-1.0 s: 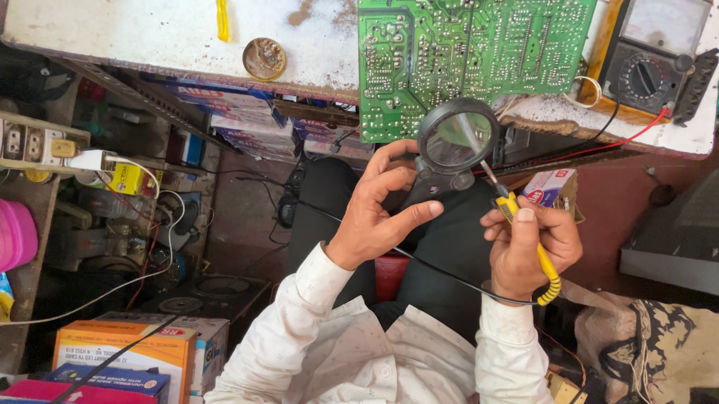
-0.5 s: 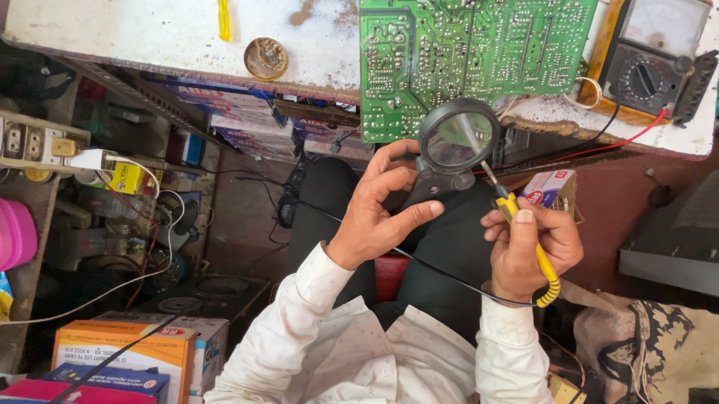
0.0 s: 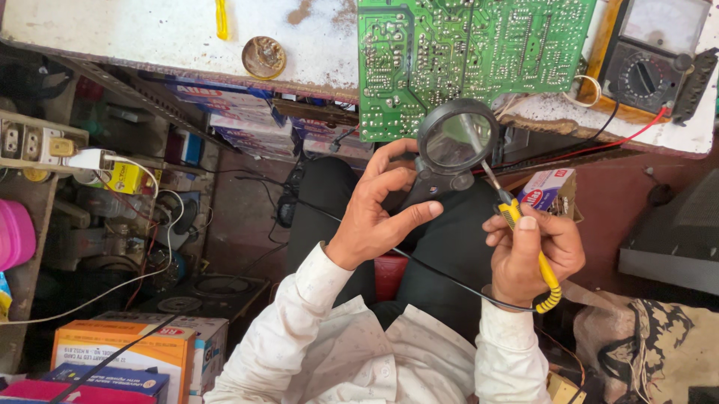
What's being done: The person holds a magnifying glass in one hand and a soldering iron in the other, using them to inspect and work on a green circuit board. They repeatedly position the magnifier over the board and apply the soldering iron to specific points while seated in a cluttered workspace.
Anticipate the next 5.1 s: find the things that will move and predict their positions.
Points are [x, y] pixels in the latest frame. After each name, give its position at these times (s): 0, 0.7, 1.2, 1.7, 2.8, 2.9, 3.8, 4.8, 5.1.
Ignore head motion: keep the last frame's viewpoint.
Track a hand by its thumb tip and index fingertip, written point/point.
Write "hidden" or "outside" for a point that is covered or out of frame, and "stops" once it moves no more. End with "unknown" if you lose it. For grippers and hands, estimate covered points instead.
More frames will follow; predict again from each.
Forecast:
black magnifying glass: [452, 155] [454, 158] [452, 159] [451, 159] [400, 120] [389, 114] [380, 122] [380, 98] [391, 101]
yellow soldering iron: [510, 212] [512, 215] [504, 212] [503, 212] [530, 192] [526, 193] [514, 192] [519, 180] [524, 180]
left hand: [437, 212]/[424, 193] [440, 216]/[429, 194] [437, 216]/[421, 199] [438, 216]/[424, 197] [398, 180]/[384, 166] [390, 174]/[378, 158] [386, 183]/[372, 162] [387, 166]/[374, 146] [395, 165]/[378, 149]
right hand: [529, 217]/[525, 213] [532, 222]/[529, 217] [523, 217]/[517, 213] [525, 216]/[519, 215] [560, 199]/[545, 201] [558, 198]/[543, 202] [540, 196]/[532, 188] [546, 188]/[536, 178] [550, 187]/[540, 178]

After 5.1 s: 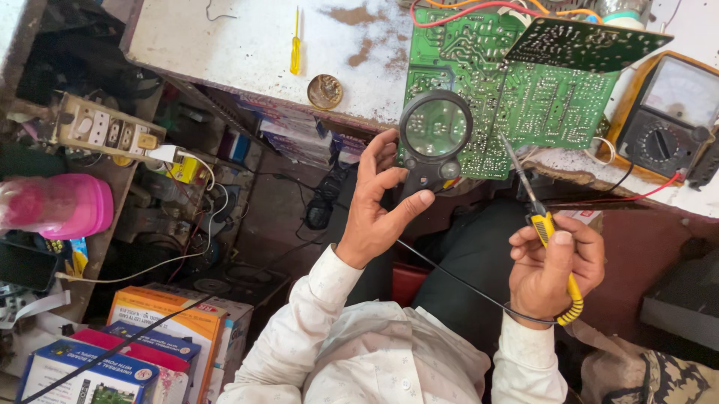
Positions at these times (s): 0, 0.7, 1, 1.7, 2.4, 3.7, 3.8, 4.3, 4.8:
black magnifying glass: [434, 145] [451, 149] stops
yellow soldering iron: [543, 224] [530, 215] [517, 193] [509, 188] [506, 188] [506, 192] stops
left hand: [431, 198]/[417, 182] [445, 202]/[428, 189] stops
right hand: [565, 234]/[557, 225] [549, 226]/[545, 216] [536, 200]/[531, 190] [529, 192]/[522, 183] [527, 192]/[521, 185] [527, 196]/[521, 189] stops

